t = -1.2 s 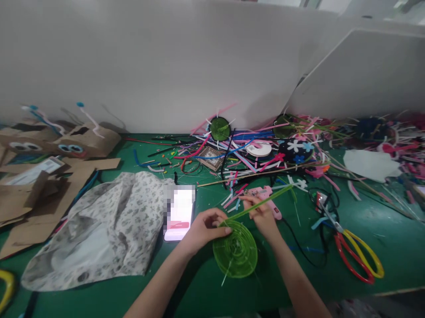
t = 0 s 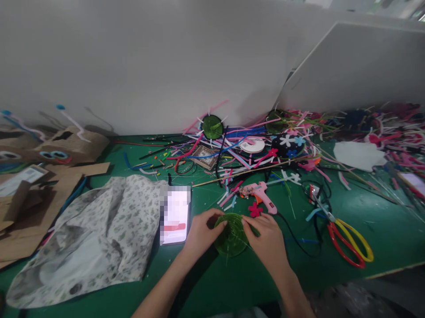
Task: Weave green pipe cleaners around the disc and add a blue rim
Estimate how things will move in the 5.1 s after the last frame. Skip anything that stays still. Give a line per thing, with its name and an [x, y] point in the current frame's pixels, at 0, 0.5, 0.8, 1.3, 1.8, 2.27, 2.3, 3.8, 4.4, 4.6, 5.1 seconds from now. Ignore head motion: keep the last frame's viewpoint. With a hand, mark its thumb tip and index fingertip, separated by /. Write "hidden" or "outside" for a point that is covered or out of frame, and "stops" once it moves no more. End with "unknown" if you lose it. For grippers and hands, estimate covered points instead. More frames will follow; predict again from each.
green woven pipe cleaner disc: [231, 234] [231, 234] [233, 235] [235, 235] [229, 236] [225, 229] [225, 228] [222, 223] stops
pink hot glue gun: [260, 193] [260, 193] [260, 193] [260, 193] [260, 193] [260, 194] [260, 194] [250, 196] stops
left hand: [225, 222]/[225, 219] [224, 221]/[224, 219] [226, 225]/[226, 219] [228, 230]/[228, 212] [223, 223]/[227, 214] [219, 217]/[220, 209] [219, 217]/[220, 209] [215, 213]/[215, 205] stops
right hand: [245, 222]/[240, 219] [243, 227]/[240, 216] [245, 223]/[245, 209] [240, 220]/[242, 196] [232, 217]/[235, 197] [256, 198]/[265, 188] [256, 199]/[266, 189] [251, 204]/[258, 191] stops

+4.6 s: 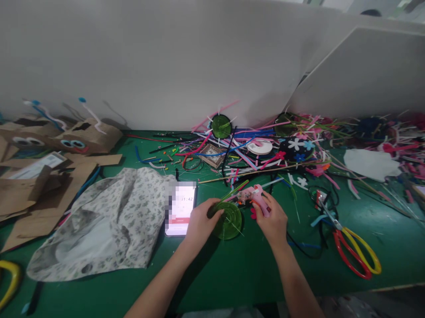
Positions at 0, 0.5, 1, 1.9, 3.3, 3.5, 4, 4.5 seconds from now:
green woven pipe cleaner disc: [226, 220] [226, 220] [226, 220] [227, 222] [232, 208] [231, 211] [228, 213] [226, 217]
pink hot glue gun: [255, 196] [256, 196] [272, 189] stops
left hand: [220, 210]/[221, 202] [220, 210]/[221, 203] [221, 211]/[222, 203] [221, 213]/[223, 205] [229, 197]/[229, 194] [227, 200]/[226, 196] [227, 200]/[232, 194] [228, 204]/[232, 199]
right hand: [256, 204]/[263, 192] [256, 204]/[265, 193] [247, 200]/[241, 192] [238, 207]/[241, 196] [240, 198]/[247, 185] [239, 199]/[246, 186] [239, 200]/[244, 184] [237, 204]/[244, 186]

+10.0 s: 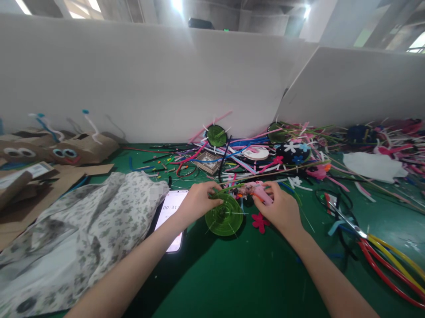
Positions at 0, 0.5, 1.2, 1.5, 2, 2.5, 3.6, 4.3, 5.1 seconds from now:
green woven pipe cleaner disc: [223, 215] [222, 215] [224, 217] [226, 220] [225, 219] [224, 219] [226, 224] [223, 231] [223, 231]
left hand: [223, 201]/[221, 192] [221, 201]/[220, 191] [224, 202]/[224, 192] [226, 205]/[228, 196] [225, 204]/[227, 198] [225, 205]/[225, 199] [227, 209]/[235, 201] [214, 166]/[220, 167] [224, 217]/[228, 200]
right hand: [256, 197]/[262, 186] [260, 194]/[267, 185] [263, 190]/[261, 185] [249, 199]/[245, 198] [247, 204]/[245, 207] [245, 210]/[244, 214] [240, 209]/[236, 207] [237, 214]/[232, 214] [236, 214]/[231, 211]

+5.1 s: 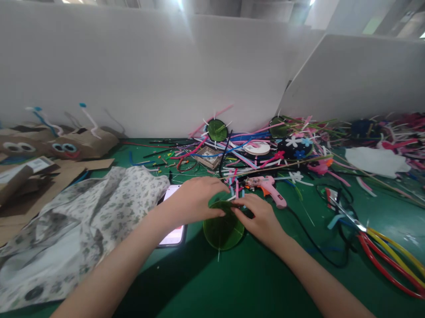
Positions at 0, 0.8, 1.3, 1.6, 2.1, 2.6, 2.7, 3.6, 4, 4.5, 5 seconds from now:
green woven pipe cleaner disc: [224, 224] [219, 219] [218, 217] stops
pink hot glue gun: [268, 186] [264, 185] [260, 183] [256, 184] [251, 187] stops
left hand: [225, 211]/[229, 194] [218, 202]/[221, 195] [217, 200]/[221, 195] [217, 201]/[222, 194] [217, 200]/[220, 194] [216, 201]/[220, 194] [217, 201]/[220, 194] [216, 199]/[224, 195] stops
right hand: [236, 208]/[232, 205] [258, 190]/[269, 184] [263, 189]/[266, 176] [259, 191]/[261, 179] [255, 193]/[256, 182] [256, 194]/[257, 186] [256, 194]/[257, 187] [259, 192]/[258, 188] [259, 192]/[260, 189] [258, 192]/[259, 190] [255, 194]/[260, 190]

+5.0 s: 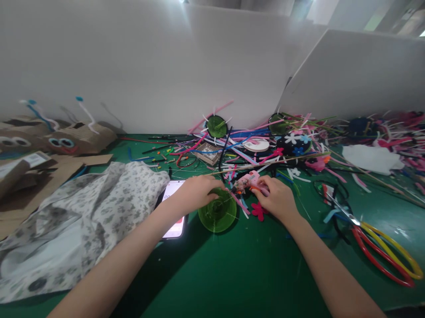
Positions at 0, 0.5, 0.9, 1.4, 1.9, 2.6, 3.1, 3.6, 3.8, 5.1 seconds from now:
green woven pipe cleaner disc: [217, 210] [217, 210] [217, 211] [217, 211] [217, 211] [217, 212] [217, 212] [217, 214] [215, 216] [214, 223]
pink hot glue gun: [252, 181] [252, 181] [252, 180] [252, 180] [251, 180] [265, 180] stops
left hand: [216, 195]/[224, 190] [216, 195]/[224, 190] [217, 196]/[224, 191] [217, 195]/[224, 191] [217, 196]/[225, 192] [217, 196]/[224, 193] [217, 196]/[223, 192] [217, 197]/[225, 193] [217, 199]/[225, 195] [213, 203]/[222, 207]
right hand: [254, 189]/[258, 186] [257, 188]/[259, 186] [258, 187]/[260, 187] [257, 188]/[262, 189] [256, 188]/[261, 190] [242, 194]/[249, 197] [240, 200]/[239, 201] [270, 177]/[268, 176] [274, 185]/[273, 183] [292, 185]/[295, 186]

